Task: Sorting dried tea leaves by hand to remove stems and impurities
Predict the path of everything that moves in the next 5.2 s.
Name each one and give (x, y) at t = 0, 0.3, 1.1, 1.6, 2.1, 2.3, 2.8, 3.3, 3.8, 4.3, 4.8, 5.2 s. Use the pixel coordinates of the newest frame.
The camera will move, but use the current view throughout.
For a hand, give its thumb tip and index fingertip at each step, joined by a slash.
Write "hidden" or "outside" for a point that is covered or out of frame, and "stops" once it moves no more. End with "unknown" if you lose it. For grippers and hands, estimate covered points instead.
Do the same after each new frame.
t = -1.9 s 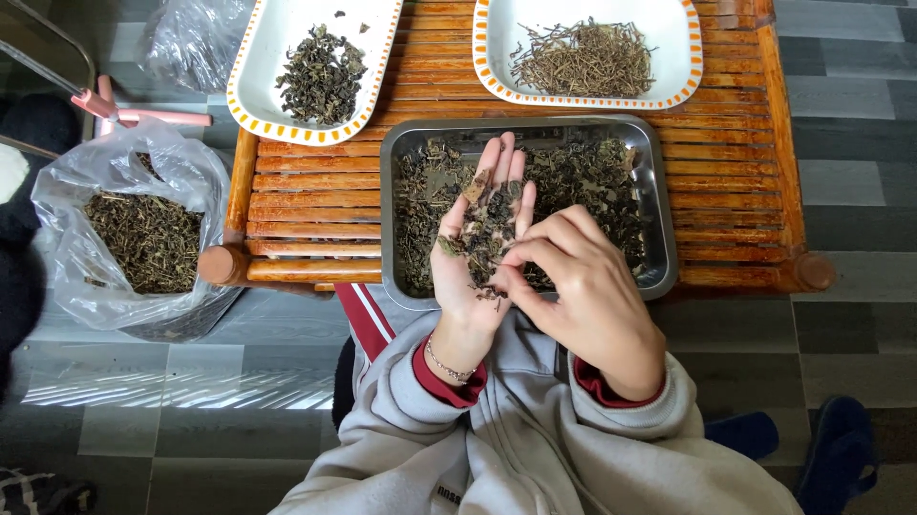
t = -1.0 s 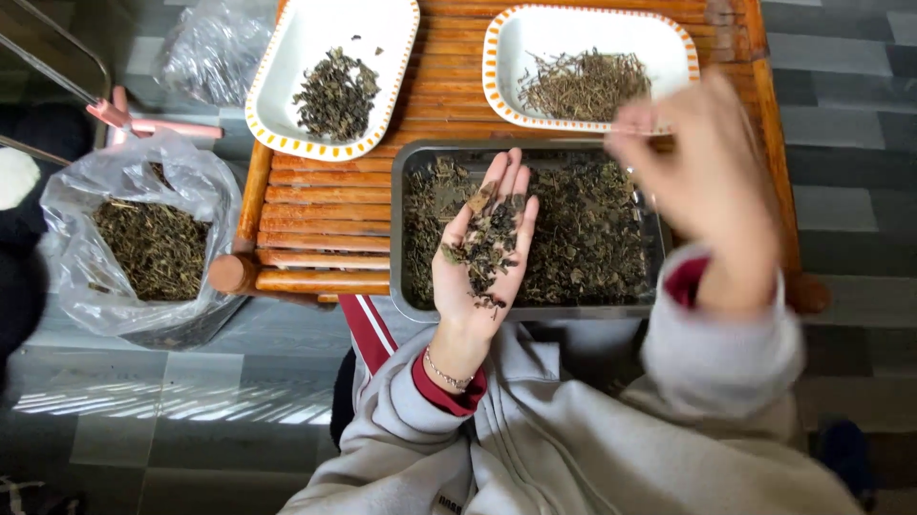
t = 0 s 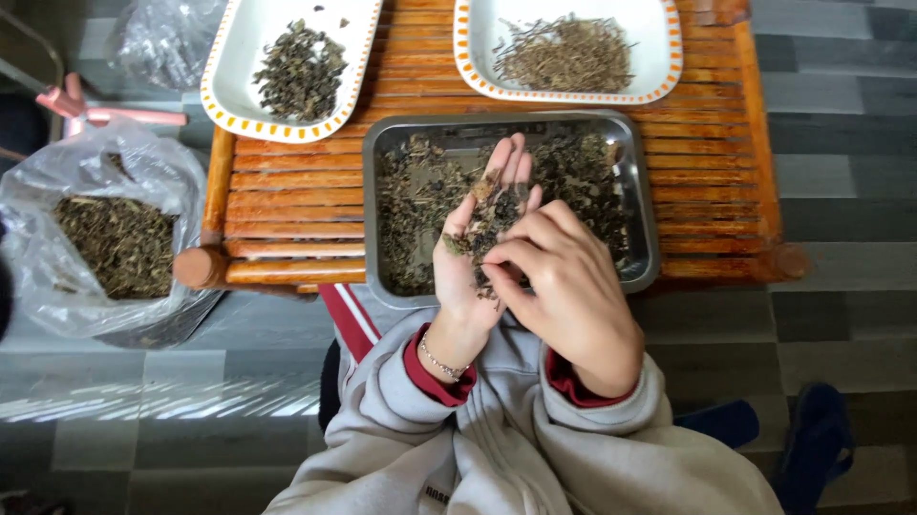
handful of dried tea leaves: (487, 223) (491, 221) (480, 221) (474, 225) (481, 213) (473, 225) (476, 219) (478, 229) (483, 224) (517, 201) (496, 204) (494, 212)
left hand: (476, 193)/(502, 146) (480, 197)/(506, 151) (468, 193)/(490, 145) (458, 195)/(484, 144) (463, 197)/(490, 147) (457, 195)/(482, 145) (462, 195)/(488, 150) (464, 196)/(488, 151) (476, 191)/(498, 147) (503, 163)/(535, 109) (478, 164)/(506, 109) (483, 171)/(514, 121)
right hand: (487, 265)/(491, 261) (495, 259)/(504, 268) (500, 247)/(508, 249) (500, 251)/(495, 244) (498, 250)/(478, 225) (521, 241)/(502, 228) (511, 245)/(487, 236) (626, 139)/(610, 134) (615, 16)/(615, 31) (576, 285)/(572, 273) (511, 265)/(513, 258) (538, 229)/(534, 224)

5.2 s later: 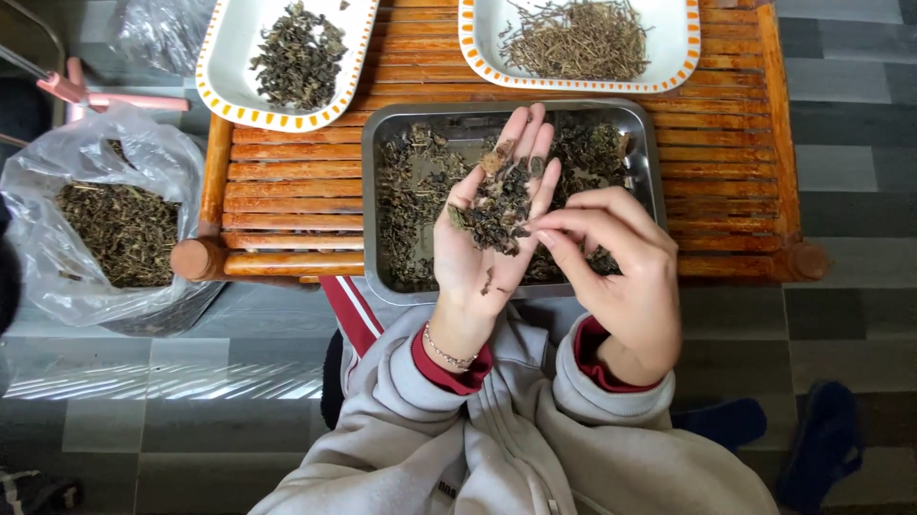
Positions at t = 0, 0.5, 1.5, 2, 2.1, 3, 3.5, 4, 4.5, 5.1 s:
left hand: (485, 166)/(519, 112) (492, 167)/(533, 119) (501, 174)/(536, 128) (489, 173)/(518, 125) (484, 174)/(514, 123) (483, 176)/(522, 121) (491, 177)/(529, 126) (491, 178)/(532, 127) (496, 178)/(537, 130) (497, 181)/(537, 132)
right hand: (541, 230)/(536, 225) (541, 232)/(535, 223) (533, 238)/(534, 235) (617, 149)/(618, 157) (656, 44)/(658, 46) (527, 247)/(525, 239) (517, 240)/(503, 231) (525, 239)/(512, 229) (514, 247)/(514, 226) (517, 245)/(520, 239)

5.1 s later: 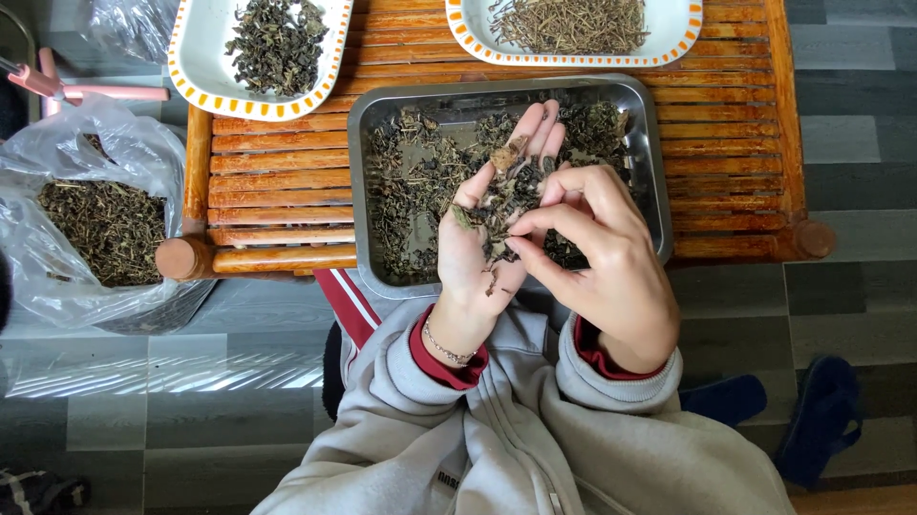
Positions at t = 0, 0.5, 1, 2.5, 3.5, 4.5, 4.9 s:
handful of dried tea leaves: (503, 200) (502, 206) (492, 200) (483, 228) (489, 203) (491, 239) (494, 236)
left hand: (493, 166)/(534, 111) (488, 163)/(530, 110) (474, 157)/(513, 100) (477, 168)/(484, 173) (471, 160)/(516, 104) (479, 186)/(490, 179) (483, 172)/(503, 160)
right hand: (516, 233)/(519, 227) (525, 212)/(532, 205) outside (477, 204)/(502, 196) (604, 3)/(595, 16) (452, 219)/(457, 209) (453, 215)/(461, 211)

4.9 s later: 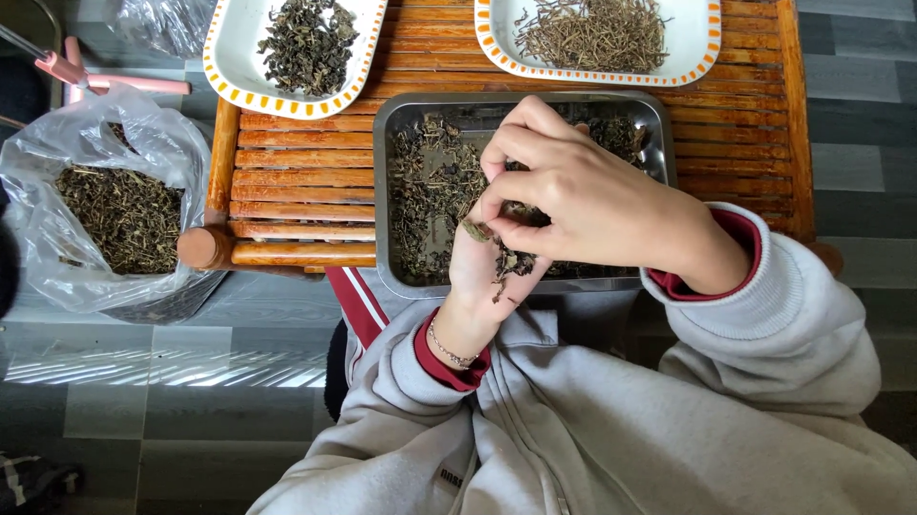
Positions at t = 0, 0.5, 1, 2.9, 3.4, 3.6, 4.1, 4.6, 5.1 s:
handful of dried tea leaves: (514, 243) (522, 216) (508, 216) (505, 205) (498, 206) (498, 207) (498, 209) (497, 209) (489, 209)
left hand: (507, 181)/(527, 170) (510, 169)/(547, 139) (493, 166)/(535, 114) (491, 165)/(532, 110) (491, 163)/(534, 111) (494, 163)/(535, 111) (494, 166)/(539, 114) (493, 166)/(540, 112) (493, 168)/(534, 117)
right hand: (482, 219)/(490, 216) (531, 138)/(548, 162) unknown

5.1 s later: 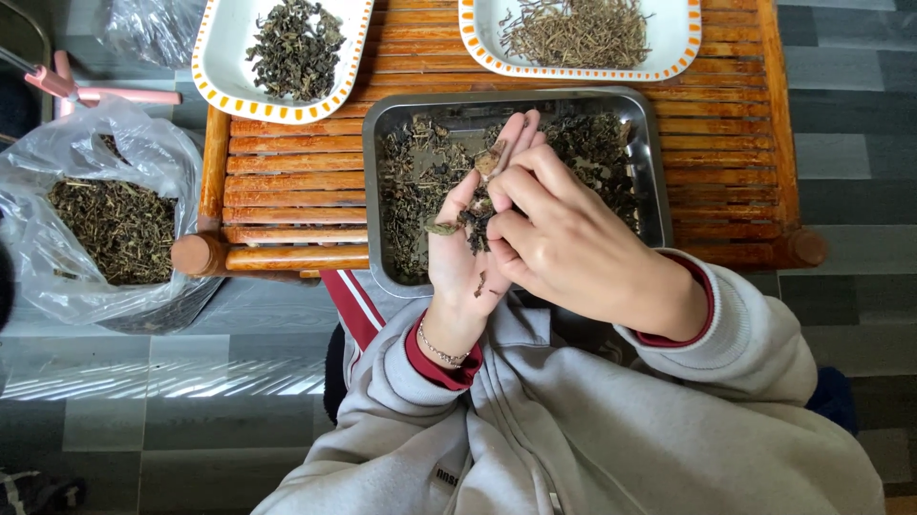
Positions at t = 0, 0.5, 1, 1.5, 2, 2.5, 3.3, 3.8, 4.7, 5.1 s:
handful of dried tea leaves: (476, 212) (484, 205) stops
right hand: (487, 239)/(508, 234) (504, 210)/(527, 206) unknown

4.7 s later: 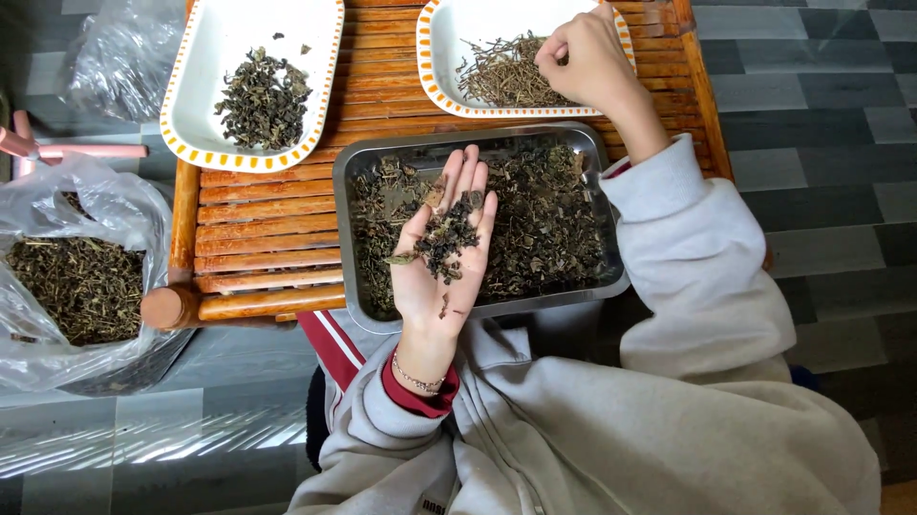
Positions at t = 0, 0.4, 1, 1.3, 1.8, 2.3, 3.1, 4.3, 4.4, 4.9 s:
handful of dried tea leaves: (449, 236) (454, 236) (460, 240) (462, 243) (465, 246) (461, 248) (461, 248) (215, 96) (222, 90) hidden
left hand: (430, 207)/(457, 155) (437, 206)/(466, 157) (445, 207)/(477, 158) (446, 212)/(481, 159) (448, 212)/(485, 162) (444, 211)/(479, 161) (443, 212)/(477, 161) (188, 66)/(206, 36) (194, 59)/(210, 37) (196, 40)/(220, 20)
right hand: (543, 57)/(542, 74) (537, 52)/(526, 55) (576, 207)/(570, 222) (544, 249)/(531, 243) (499, 260)/(484, 257) (498, 258)/(483, 258) (505, 246)/(488, 238) (605, 235)/(590, 219) stops

